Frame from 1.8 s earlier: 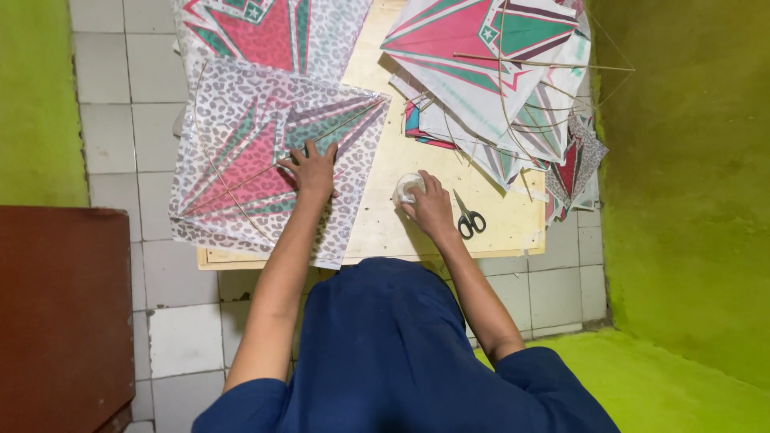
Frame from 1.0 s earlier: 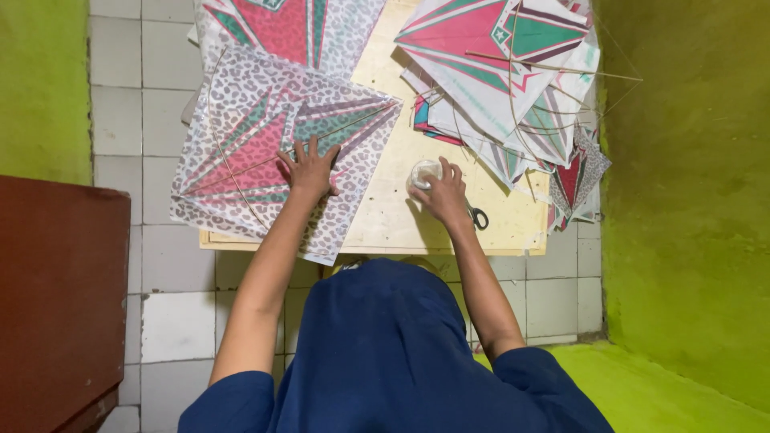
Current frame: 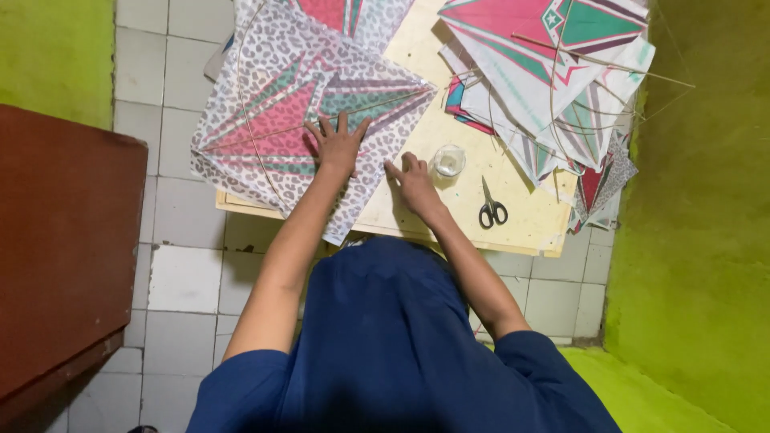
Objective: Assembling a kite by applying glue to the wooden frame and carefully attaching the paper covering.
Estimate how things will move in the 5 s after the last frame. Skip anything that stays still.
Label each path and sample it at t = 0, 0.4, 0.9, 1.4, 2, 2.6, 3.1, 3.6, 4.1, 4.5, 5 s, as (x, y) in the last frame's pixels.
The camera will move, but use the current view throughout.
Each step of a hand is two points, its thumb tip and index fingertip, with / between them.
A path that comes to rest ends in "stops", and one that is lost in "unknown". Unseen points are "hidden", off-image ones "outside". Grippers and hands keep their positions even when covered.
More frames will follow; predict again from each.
left hand: (353, 174)/(367, 120) (353, 174)/(367, 118) (354, 175)/(365, 116) (354, 175)/(363, 118) (351, 175)/(361, 117) (355, 151)/(370, 121) (358, 140)/(372, 119) (356, 138)/(370, 121) (358, 142)/(372, 120) (355, 151)/(372, 122) (353, 158)/(371, 122)
right hand: (401, 182)/(387, 164) (398, 182)/(386, 166) (396, 199)/(380, 174) (399, 188)/(388, 156) (442, 173)/(449, 150) (434, 159)/(446, 154) (433, 167)/(448, 151) (439, 158)/(449, 139) (437, 160)/(448, 146) (429, 157)/(435, 140) (406, 175)/(392, 151)

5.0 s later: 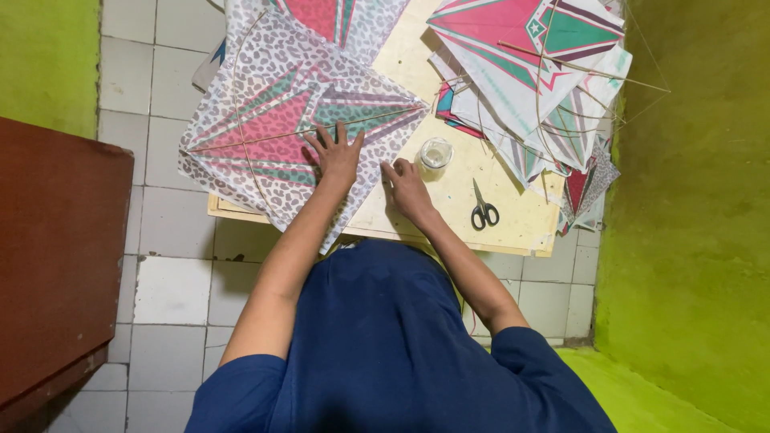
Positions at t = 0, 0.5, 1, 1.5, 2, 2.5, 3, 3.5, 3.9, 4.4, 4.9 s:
leopard-print paper kite: (296, 130) (297, 131) (297, 131) (299, 131) (300, 132) (294, 139) (288, 147) (294, 141) (300, 137) stops
left hand: (342, 168)/(362, 135) (343, 165)/(364, 134) (343, 168)/(362, 134) (342, 169)/(362, 134) (346, 158)/(365, 135) (339, 171)/(354, 152) (338, 187)/(353, 166) (343, 182)/(361, 169) (349, 181)/(371, 168) (338, 199)/(367, 163) (335, 191)/(363, 170)
right hand: (394, 189)/(382, 164) (392, 185)/(381, 168) (385, 191)/(376, 173) (388, 189)/(375, 174) (367, 224)/(353, 207) (424, 183)/(436, 163) (413, 195)/(429, 190) (415, 200)/(433, 195) (412, 207)/(429, 204) (415, 212)/(432, 207) (416, 222)/(430, 208)

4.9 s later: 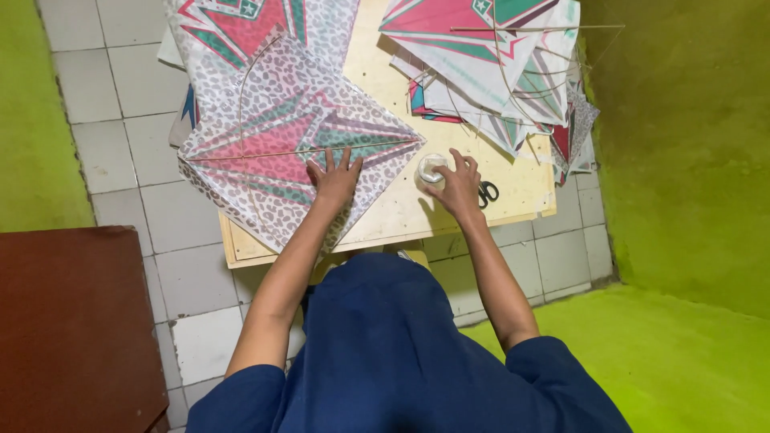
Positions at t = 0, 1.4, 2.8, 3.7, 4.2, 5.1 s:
left hand: (343, 186)/(360, 159) (343, 184)/(366, 157) (349, 179)/(367, 157) (348, 173)/(365, 156) stops
right hand: (426, 188)/(435, 171) (391, 203)/(380, 184) (414, 184)/(393, 168) (399, 209)/(384, 174) (397, 220)/(373, 183) (427, 182)/(439, 167)

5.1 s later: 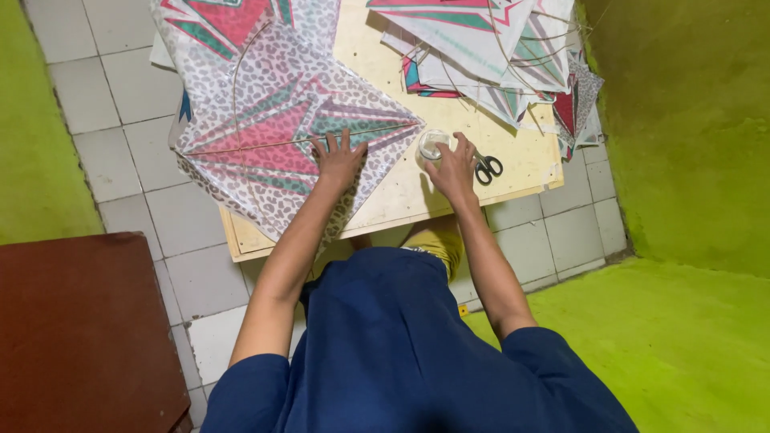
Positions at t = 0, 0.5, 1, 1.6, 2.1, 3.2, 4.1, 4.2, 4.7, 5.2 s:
left hand: (351, 161)/(365, 146) (368, 189)/(372, 150) (368, 188)/(368, 148) (360, 175)/(369, 150) (352, 167)/(367, 150) (353, 172)/(369, 151) (353, 170)/(369, 151) (354, 170)/(370, 151) (353, 174)/(369, 151) (352, 182)/(369, 148)
right hand: (427, 164)/(437, 148) (426, 166)/(441, 159) (428, 162)/(440, 155) (437, 164)/(451, 150) (419, 179)/(424, 165) (394, 187)/(398, 169) (393, 190)/(401, 168) (395, 186)/(410, 162) (402, 191)/(403, 165) (429, 183)/(417, 162)

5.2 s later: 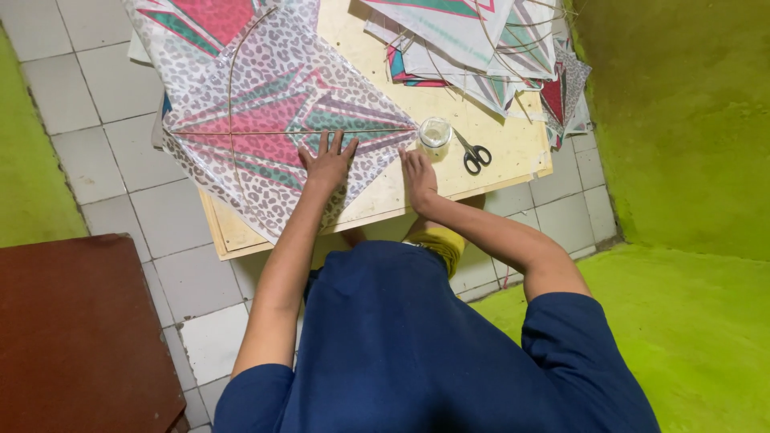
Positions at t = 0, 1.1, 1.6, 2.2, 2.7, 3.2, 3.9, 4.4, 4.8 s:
left hand: (338, 176)/(354, 141) (345, 159)/(358, 141) (346, 161)/(360, 140) (346, 159)/(370, 130) (351, 155)/(367, 136) (353, 146)/(365, 135) stops
right hand: (416, 175)/(403, 154) (420, 156)/(432, 139) (421, 153)/(433, 147) (422, 155)/(432, 143) (430, 147)/(435, 129) (425, 150)/(441, 146) (387, 176)/(391, 153) (385, 167)/(390, 147) (386, 170)/(387, 153)

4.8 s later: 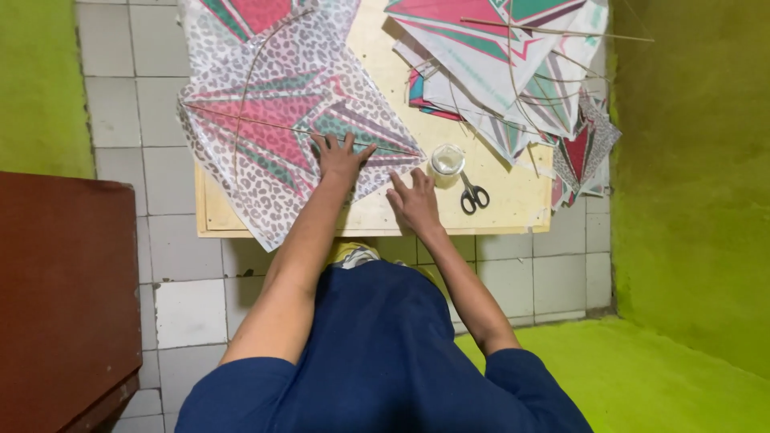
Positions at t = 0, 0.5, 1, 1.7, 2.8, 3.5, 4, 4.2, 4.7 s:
left hand: (361, 163)/(375, 149) (360, 160)/(376, 149) (362, 164)/(375, 148) (360, 162)/(377, 151) (352, 162)/(379, 148) (366, 166)/(378, 144) (349, 182)/(346, 171) (336, 215)/(327, 223) (277, 239)/(273, 248)
right hand: (388, 190)/(393, 173) (389, 191)/(398, 170) (395, 186)/(409, 162) (391, 192)/(411, 163) (392, 180)/(416, 160) (404, 185)/(419, 159) (399, 144)/(396, 122) (373, 146)/(366, 126) (372, 141)/(367, 127)

